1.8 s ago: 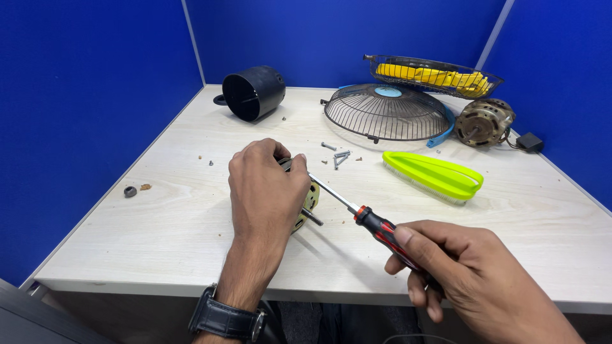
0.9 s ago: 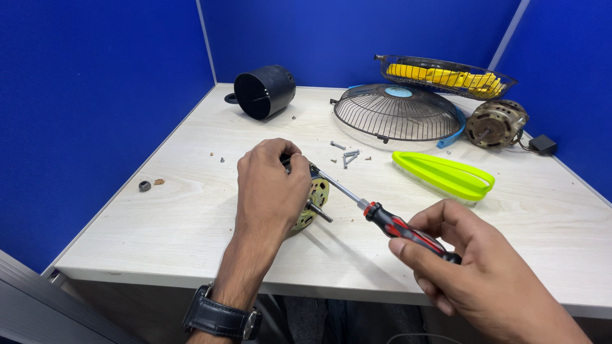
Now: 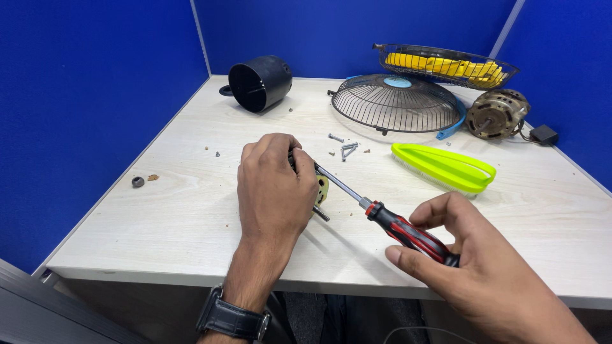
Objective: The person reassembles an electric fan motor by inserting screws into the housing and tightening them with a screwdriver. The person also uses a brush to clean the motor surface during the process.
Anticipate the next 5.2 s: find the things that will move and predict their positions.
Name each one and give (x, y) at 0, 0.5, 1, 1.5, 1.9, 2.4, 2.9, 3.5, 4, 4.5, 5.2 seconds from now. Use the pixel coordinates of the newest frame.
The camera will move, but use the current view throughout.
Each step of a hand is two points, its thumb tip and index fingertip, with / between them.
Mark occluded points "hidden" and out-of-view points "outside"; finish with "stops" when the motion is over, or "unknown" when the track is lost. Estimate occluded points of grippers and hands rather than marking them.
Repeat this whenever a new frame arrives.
shiny brass-colored fan motor: (318, 188) (319, 188) (321, 190) (320, 189) (322, 190) (323, 190) (321, 188) (304, 188) (307, 190) stops
right hand: (393, 242)/(413, 222) (390, 235)/(398, 209) (397, 248)/(404, 238) (398, 235)/(403, 242) (410, 226)/(405, 246) (398, 247)/(408, 241) (400, 213)/(400, 245) (392, 236)/(391, 229) (396, 236)/(401, 238) (394, 237)/(399, 237) (389, 237)/(392, 238)

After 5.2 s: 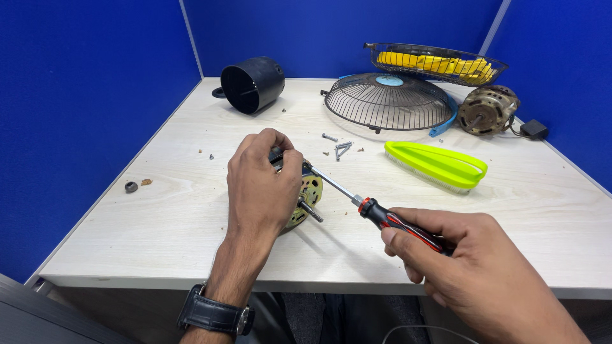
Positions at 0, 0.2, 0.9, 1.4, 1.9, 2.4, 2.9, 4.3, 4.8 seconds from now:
red and black screwdriver: (380, 214) (378, 213) (368, 214) (357, 207) (343, 211) (368, 214) (363, 208) (440, 190) hidden
shiny brass-colored fan motor: (303, 189) (305, 189) (303, 187) (304, 185) (303, 186) (303, 185) (298, 184) (290, 161) (286, 171)
left hand: (292, 154)/(292, 157) (292, 157)/(292, 160) (290, 154)/(288, 156) (291, 154)/(290, 151) (289, 154)/(293, 154) (286, 154)/(293, 155) (280, 152)/(291, 162) (312, 166)/(269, 126) (306, 184)/(258, 143)
right hand: (383, 233)/(386, 234) (394, 230)/(411, 254) (380, 237)/(393, 232) (375, 213)/(381, 236) (391, 197)/(373, 213) (379, 217)/(386, 245) (392, 195)/(372, 201) (439, 189)/(452, 173) (379, 163)/(384, 157)

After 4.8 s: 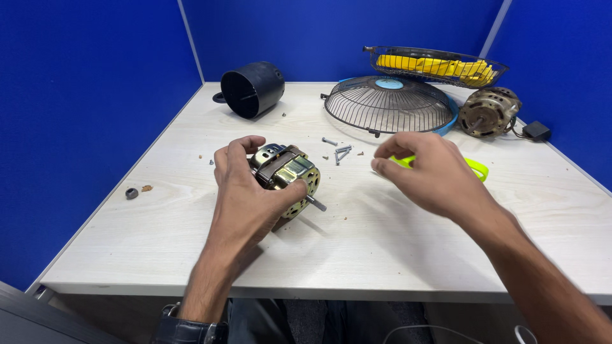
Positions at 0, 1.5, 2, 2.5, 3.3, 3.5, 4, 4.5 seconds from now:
long silver screw: (343, 155) (343, 155) (343, 155) (343, 155) (343, 155) (343, 155) (354, 163) hidden
left hand: (305, 190)/(257, 148) (247, 159)/(263, 170) (244, 159)/(260, 174) (264, 137)/(251, 127) (250, 116)/(245, 112) (254, 127)/(250, 125) (271, 127)/(270, 129) (265, 136)/(265, 132)
right hand: (379, 167)/(384, 161) (434, 133)/(430, 126) (447, 146)/(439, 142) (374, 98)/(373, 92) (313, 147)/(310, 142) (333, 147)/(329, 144) (359, 161)/(354, 152) (342, 166)/(340, 160)

